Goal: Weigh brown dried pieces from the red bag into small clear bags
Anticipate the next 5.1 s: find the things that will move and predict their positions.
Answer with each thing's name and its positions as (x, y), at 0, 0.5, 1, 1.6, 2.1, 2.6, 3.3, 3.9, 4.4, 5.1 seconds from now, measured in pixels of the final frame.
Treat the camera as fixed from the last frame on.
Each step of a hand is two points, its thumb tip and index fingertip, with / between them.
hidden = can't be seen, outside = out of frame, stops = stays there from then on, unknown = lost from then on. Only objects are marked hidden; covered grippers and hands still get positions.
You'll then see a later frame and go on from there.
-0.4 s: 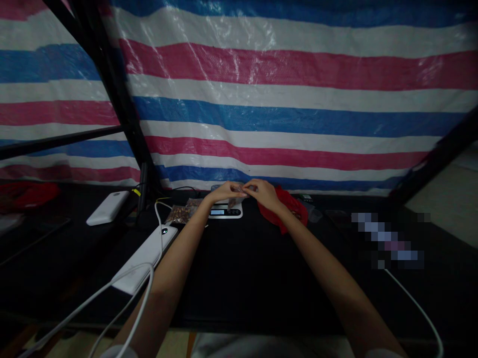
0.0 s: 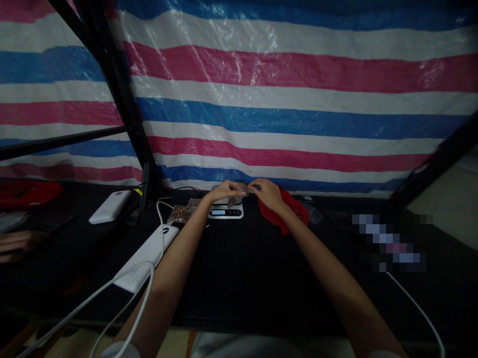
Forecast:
small clear zip bag: (236, 196) (230, 193) (224, 193) (224, 193) (224, 193) (224, 193) (224, 193) (224, 193) (229, 191) (241, 187)
small clear plastic cup: (315, 216) (315, 216) (314, 216) (291, 207) (289, 216) (280, 218) (281, 213) (282, 188) (245, 182) (252, 177)
left hand: (244, 194)/(246, 192) (236, 192)/(232, 179) (287, 240)/(293, 221) (281, 235)/(282, 227) (268, 226)/(272, 217) (265, 222)/(271, 220) (270, 223)/(274, 217) (246, 190)/(253, 184) (232, 195)/(234, 187) (244, 185)/(249, 183)
right hand: (251, 186)/(249, 187) (313, 210)/(312, 198) (313, 220)/(309, 211) (292, 212)/(287, 200) (294, 221)/(283, 212) (285, 224)/(273, 215) (281, 219)/(278, 208) (281, 193)/(280, 181) (244, 187)/(242, 178) (253, 182)/(247, 171)

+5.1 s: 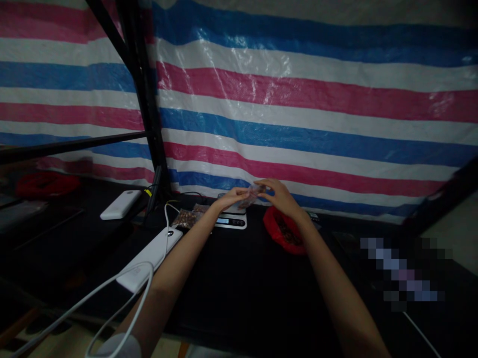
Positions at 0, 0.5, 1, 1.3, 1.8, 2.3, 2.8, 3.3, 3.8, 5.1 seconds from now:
small clear zip bag: (246, 198) (247, 200) (233, 198) (234, 202) stops
small clear plastic cup: (259, 189) (258, 192) (277, 194) (299, 218) (291, 228) (282, 233) (283, 234) (283, 237) (282, 233) (261, 181)
left hand: (250, 196)/(254, 194) (251, 196)/(255, 197) (240, 196)/(240, 190) (239, 207)/(237, 195) (285, 251)/(286, 237) (271, 243)/(276, 242) (270, 242)/(274, 241) (272, 238)/(276, 235) (265, 232)/(271, 229) (238, 207)/(239, 199)
right hand: (259, 194)/(254, 182) (261, 194)/(250, 186) (276, 200)/(269, 189) (298, 224)/(292, 211) (298, 233)/(288, 224) (291, 237)/(279, 229) (291, 237)/(280, 229) (289, 243)/(278, 232) (279, 240)/(277, 229) (261, 181)/(262, 173)

